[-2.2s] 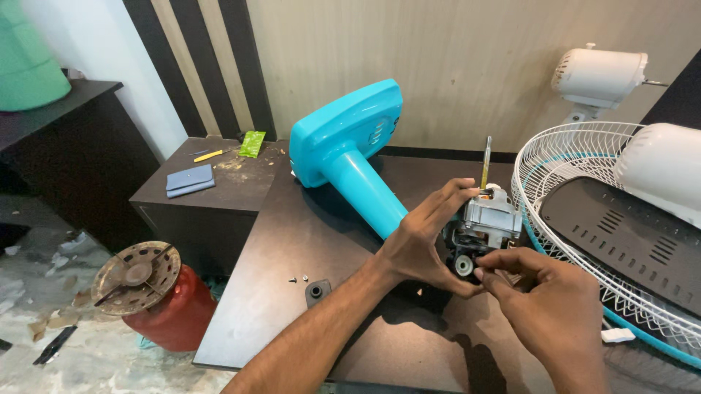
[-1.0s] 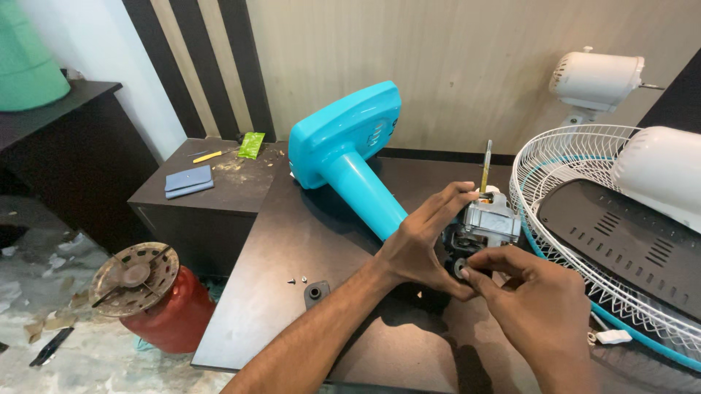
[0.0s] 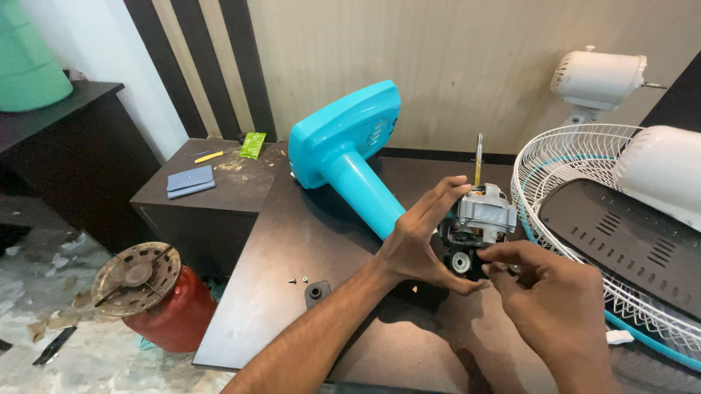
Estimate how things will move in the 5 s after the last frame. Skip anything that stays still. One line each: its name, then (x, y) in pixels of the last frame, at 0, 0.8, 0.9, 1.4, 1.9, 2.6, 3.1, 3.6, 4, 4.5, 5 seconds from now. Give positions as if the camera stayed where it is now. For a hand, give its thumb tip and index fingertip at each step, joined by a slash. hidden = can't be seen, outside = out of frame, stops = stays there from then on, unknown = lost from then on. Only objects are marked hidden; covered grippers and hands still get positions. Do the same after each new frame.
white plastic gear shaft: hidden hidden hidden hidden (561, 311) (555, 295) (540, 279) (510, 263) (494, 262) (487, 263) (515, 348)
right hand: (489, 269)/(488, 253) (459, 267)/(473, 259) (462, 269)/(475, 260) (484, 277)/(485, 253) (586, 319)/(572, 302) (555, 309)/(571, 295) (549, 295)/(553, 283) (521, 283)/(528, 260) (501, 277)/(509, 251) (493, 276)/(502, 258) (528, 247)/(535, 235)

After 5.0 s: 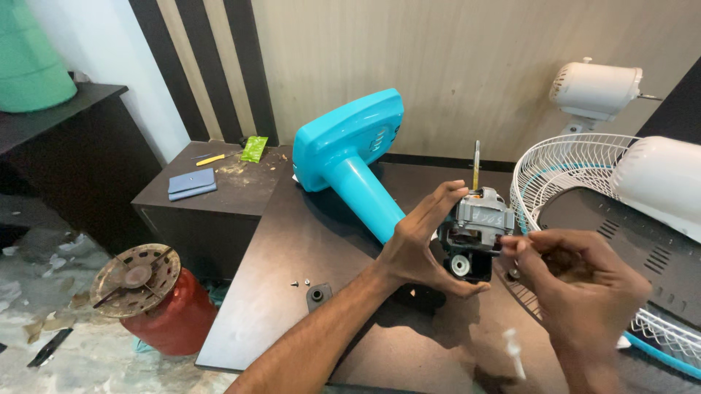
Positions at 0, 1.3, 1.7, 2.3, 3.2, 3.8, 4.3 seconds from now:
white plastic gear shaft: (514, 352) hidden hidden (506, 311) (524, 279) (534, 285) (494, 277)

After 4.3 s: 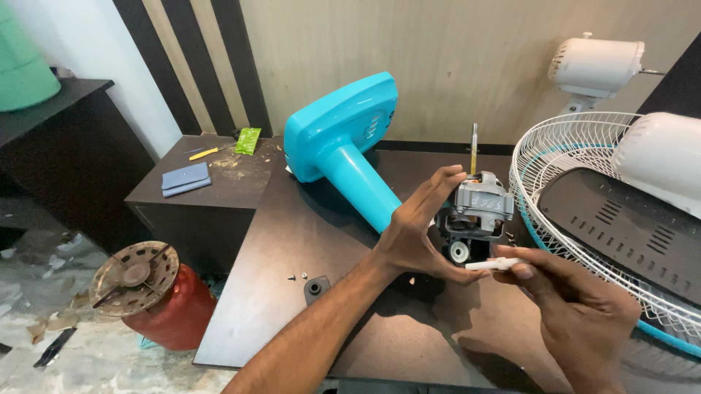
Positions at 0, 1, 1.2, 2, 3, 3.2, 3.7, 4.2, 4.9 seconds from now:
white plastic gear shaft: (494, 264) (463, 252) (462, 253) (464, 253) (475, 268) (471, 269) (476, 270) (484, 272) (489, 275)
left hand: (481, 274)/(460, 173) (475, 265)/(462, 174) (479, 266)/(463, 174) (477, 268)/(461, 176) (477, 282)/(495, 194) (471, 291)/(499, 202) (467, 300)/(506, 198) (469, 303)/(515, 200) (439, 282)/(451, 246)
right hand: (515, 263)/(517, 245) (480, 268)/(471, 244) (474, 270)/(472, 247) (470, 257)/(478, 247) (480, 274)/(484, 261) (479, 282)/(482, 267) (471, 297)/(514, 224) (469, 309)/(488, 228) (491, 283)/(501, 258)

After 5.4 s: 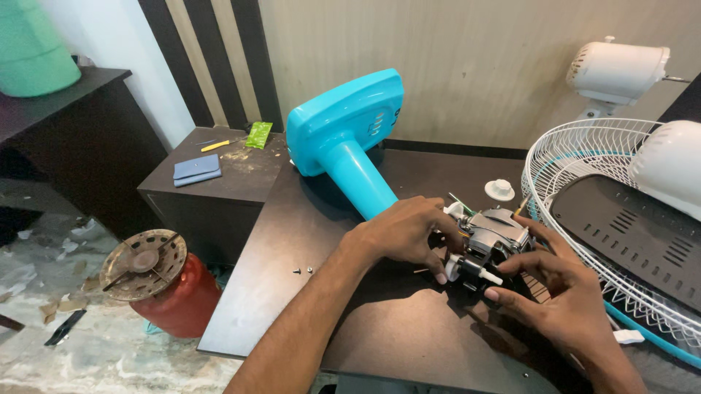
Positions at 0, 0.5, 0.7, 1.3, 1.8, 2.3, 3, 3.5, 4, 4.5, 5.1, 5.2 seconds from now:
turquoise table fan body with exposed motor: (376, 198) (376, 199) (375, 199) (381, 199) (383, 197) (386, 199) (387, 197) (387, 197) (387, 198) (383, 196) (390, 191) (390, 191)
white plastic gear shaft: (490, 277) (492, 276) (487, 274) (481, 275) (480, 270) (478, 270) (477, 269) (479, 267) (480, 268) (477, 259) (456, 228) (453, 226)
left hand: (440, 282)/(458, 250) (446, 270)/(449, 255) (445, 270)/(462, 246) (445, 284)/(455, 250) (451, 277)/(459, 242) (450, 260)/(471, 240) (452, 286)/(469, 245) (456, 286)/(461, 243) (450, 279)/(463, 246) (447, 290)/(489, 202) (469, 263)/(485, 199) (472, 267)/(471, 198)
right hand: (493, 297)/(503, 275) (493, 297)/(507, 254) (488, 295)/(508, 237) (481, 298)/(529, 217) (480, 293)/(556, 214) (480, 292)/(572, 222) (476, 293)/(572, 219) (476, 290)/(569, 218) (478, 292)/(575, 220) (470, 289)/(578, 213) (445, 258)/(559, 195) (447, 262)/(554, 199)

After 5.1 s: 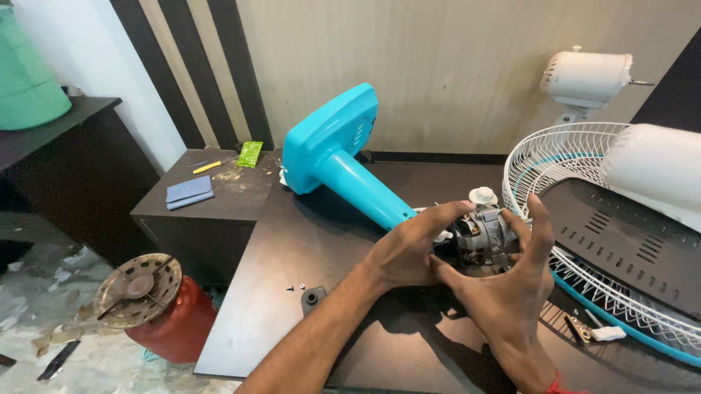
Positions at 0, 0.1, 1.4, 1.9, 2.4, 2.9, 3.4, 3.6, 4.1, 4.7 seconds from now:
white plastic gear shaft: (442, 235) (439, 233) (442, 236) (446, 240) (446, 239) (446, 240) (447, 237) (470, 224) (481, 227) (485, 220)
left hand: (458, 268)/(467, 206) (461, 272)/(454, 206) (474, 281)/(459, 203) (471, 286)/(463, 211) (473, 285)/(462, 211) (468, 284)/(461, 207) (466, 286)/(459, 207) (466, 284)/(455, 205) (463, 286)/(457, 206) (471, 282)/(458, 198)
right hand: (434, 264)/(534, 199) (436, 269)/(530, 203) (544, 247)/(540, 222) (532, 231)/(541, 231) (538, 238)/(533, 216) (460, 261)/(461, 237) (465, 250)/(468, 236) (490, 225)/(496, 213) (471, 240)/(472, 197) (466, 250)/(449, 234)

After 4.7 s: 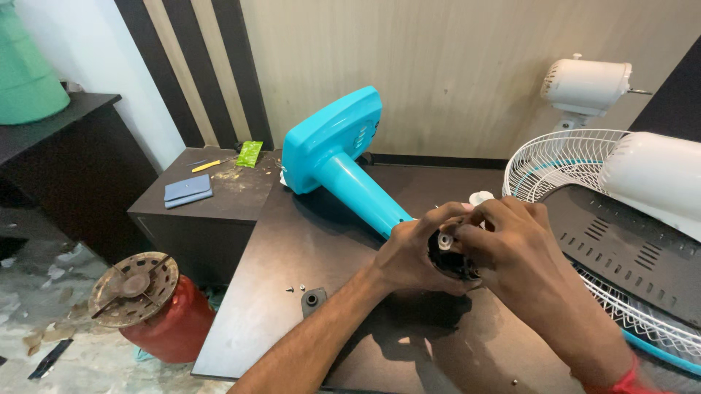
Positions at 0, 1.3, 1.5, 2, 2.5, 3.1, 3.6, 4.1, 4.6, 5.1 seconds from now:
white plastic gear shaft: (489, 225) (500, 222) (491, 219) (483, 221) (481, 218) (485, 220) (487, 222) (539, 203) (577, 212) (560, 214)
right hand: (469, 255)/(453, 239) (466, 257)/(460, 232) (451, 249)/(469, 246) (446, 249)/(469, 244) (448, 247)/(458, 239) (468, 243)/(466, 219) (459, 252)/(443, 239) (504, 240)/(481, 219) (539, 259)/(536, 229) (531, 253)/(529, 233)

